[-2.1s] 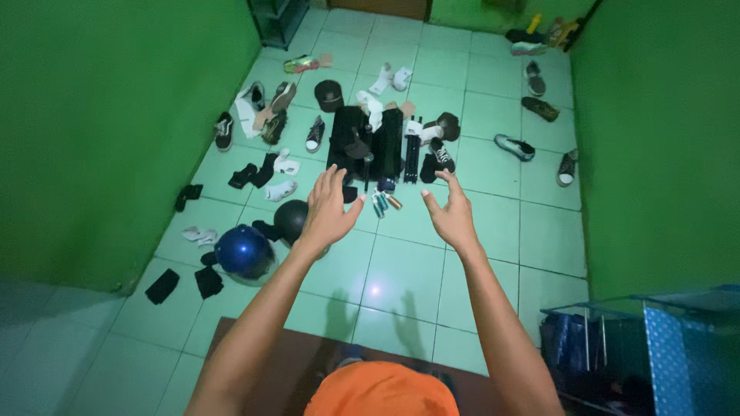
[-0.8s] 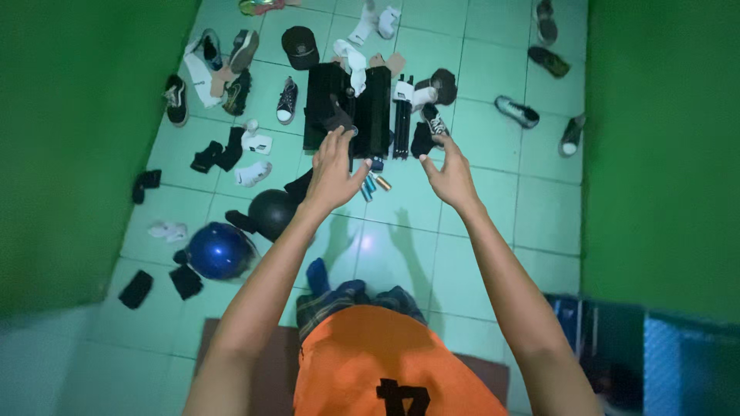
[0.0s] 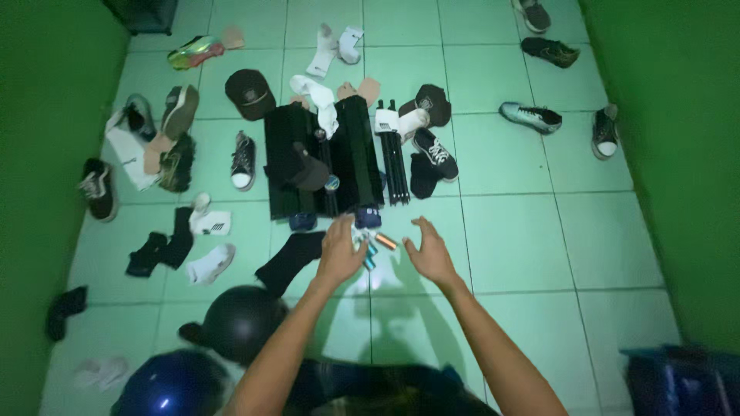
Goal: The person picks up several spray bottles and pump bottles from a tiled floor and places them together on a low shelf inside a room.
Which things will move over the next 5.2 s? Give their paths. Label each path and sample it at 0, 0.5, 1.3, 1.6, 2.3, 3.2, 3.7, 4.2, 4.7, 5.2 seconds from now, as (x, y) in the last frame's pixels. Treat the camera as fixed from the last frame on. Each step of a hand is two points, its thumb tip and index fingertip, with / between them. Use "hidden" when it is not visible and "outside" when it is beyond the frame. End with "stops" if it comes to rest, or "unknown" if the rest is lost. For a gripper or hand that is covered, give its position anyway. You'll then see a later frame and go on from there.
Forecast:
copper pump bottle: (385, 242) (385, 242) (385, 242) (386, 238) (409, 228) (447, 165) (521, 240) outside outside outside
left hand: (365, 242)/(351, 216) (367, 234)/(358, 217) (375, 246)/(366, 231) (378, 249)/(370, 234) (391, 237)/(384, 222) (467, 192)/(451, 150) (528, 303)/(541, 213) outside outside outside
right hand: (407, 240)/(416, 221) (393, 234)/(400, 221) (388, 241)/(390, 226) (390, 248)/(390, 235) (409, 239)/(413, 230) (461, 202)/(473, 171) (546, 271)/(567, 239) outside outside outside

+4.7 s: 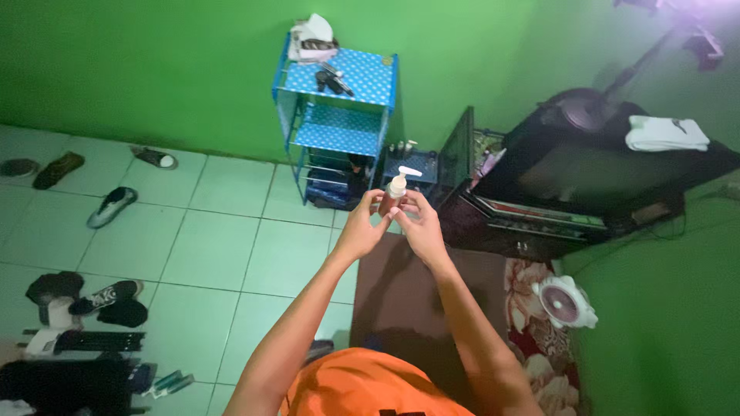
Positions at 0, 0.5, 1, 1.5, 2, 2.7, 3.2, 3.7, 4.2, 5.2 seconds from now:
copper pump bottle: (391, 200) (426, 186) (410, 152) (414, 135) (432, 130) (412, 150) (393, 146) stops
left hand: (395, 214)/(384, 196) (427, 196)/(419, 179) (410, 159)/(404, 146) (411, 142)/(407, 130) (428, 139)/(424, 128) (403, 151)/(400, 142) (388, 151)/(386, 143) (392, 150)/(387, 140) (391, 150)/(384, 141) (388, 153)/(384, 147)
right hand: (393, 212)/(398, 194) (424, 195)/(432, 181) (408, 161)/(415, 151) (411, 144)/(418, 134) (427, 136)/(432, 129) (409, 152)/(413, 147) (389, 149)/(394, 142) (393, 151)/(396, 146) (394, 152)/(395, 149) (392, 155)/(393, 152)

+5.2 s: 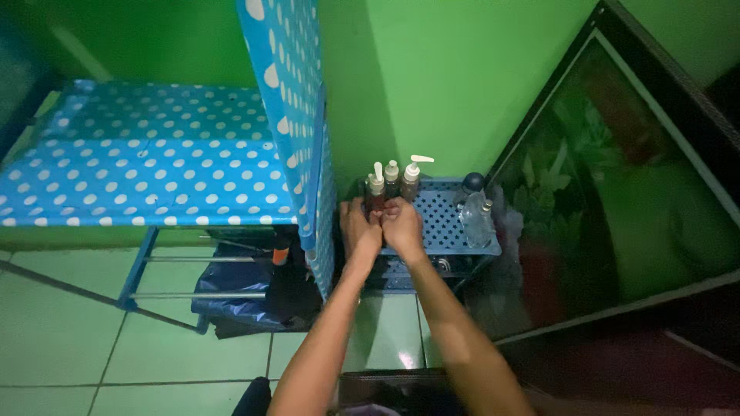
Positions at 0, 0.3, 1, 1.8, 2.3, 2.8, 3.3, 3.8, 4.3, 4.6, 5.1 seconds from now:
copper pump bottle: (376, 198) (377, 196) (379, 190) (377, 137) hidden hidden hidden hidden hidden hidden hidden
left hand: (374, 213)/(365, 201) (375, 213)/(366, 199) (375, 205)/(366, 193) (406, 161)/(380, 152) unknown
right hand: (385, 215)/(386, 207) (383, 212)/(388, 206) (382, 206)/(388, 202) (417, 169)/(424, 166) outside unknown

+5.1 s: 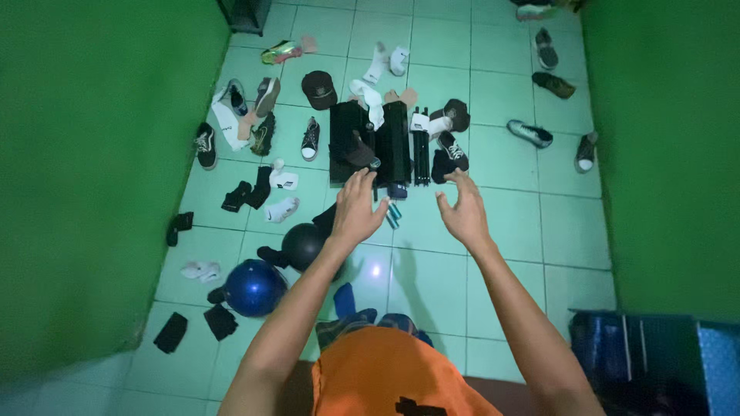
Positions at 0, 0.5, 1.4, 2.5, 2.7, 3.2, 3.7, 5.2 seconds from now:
teal pump bottle: (391, 218) (391, 218) (391, 218) (401, 220) (401, 221) (408, 198) (422, 178) (598, 315)
left hand: (385, 200)/(369, 171) (392, 184)/(383, 160) (394, 203)/(388, 190) (397, 215)/(392, 205) (396, 216)/(391, 206) (409, 201)/(401, 192) (423, 186)/(416, 176) (584, 306)/(608, 293)
right hand: (438, 194)/(447, 177) (438, 190)/(447, 175) (417, 209)/(422, 200) (401, 228)/(407, 225) (401, 229)/(406, 228) (407, 209)/(411, 205) (420, 195)/(426, 186) (587, 316)/(618, 311)

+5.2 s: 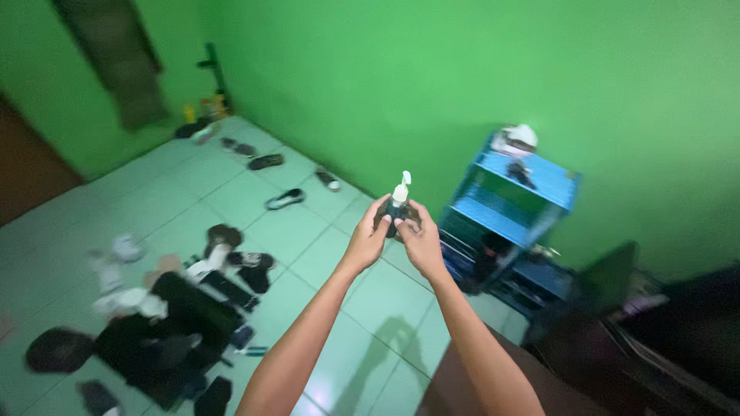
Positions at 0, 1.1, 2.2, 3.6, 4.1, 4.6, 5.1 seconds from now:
teal pump bottle: (395, 213) (595, 240) (614, 193) (544, 273) (536, 268) stops
left hand: (387, 218)/(388, 198) (591, 238)/(600, 220) (608, 193)/(615, 178) (536, 276)/(540, 268) (529, 276)/(531, 265) stops
right hand: (398, 222)/(405, 202) (604, 246)/(616, 230) (619, 198)/(632, 187) (541, 274)/(553, 269) (533, 270)/(543, 265) stops

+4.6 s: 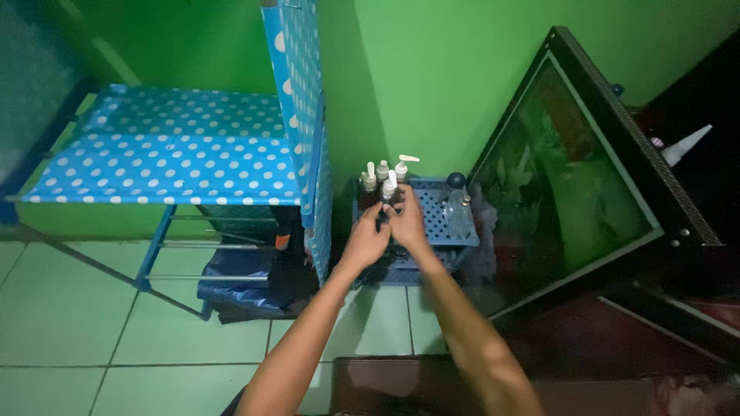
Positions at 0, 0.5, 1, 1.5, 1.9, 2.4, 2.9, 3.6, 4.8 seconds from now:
left hand: (385, 224)/(379, 202) (383, 227)/(378, 207) (381, 229)/(379, 211) (385, 227)/(380, 208) (384, 225)/(375, 207) (396, 209)/(381, 187) (463, 16)/outside unknown
right hand: (386, 209)/(396, 188) (387, 212)/(398, 191) (386, 213)/(395, 200) (387, 212)/(399, 202) (393, 209)/(404, 202) (403, 206)/(414, 198) (446, 59)/(468, 54) unknown

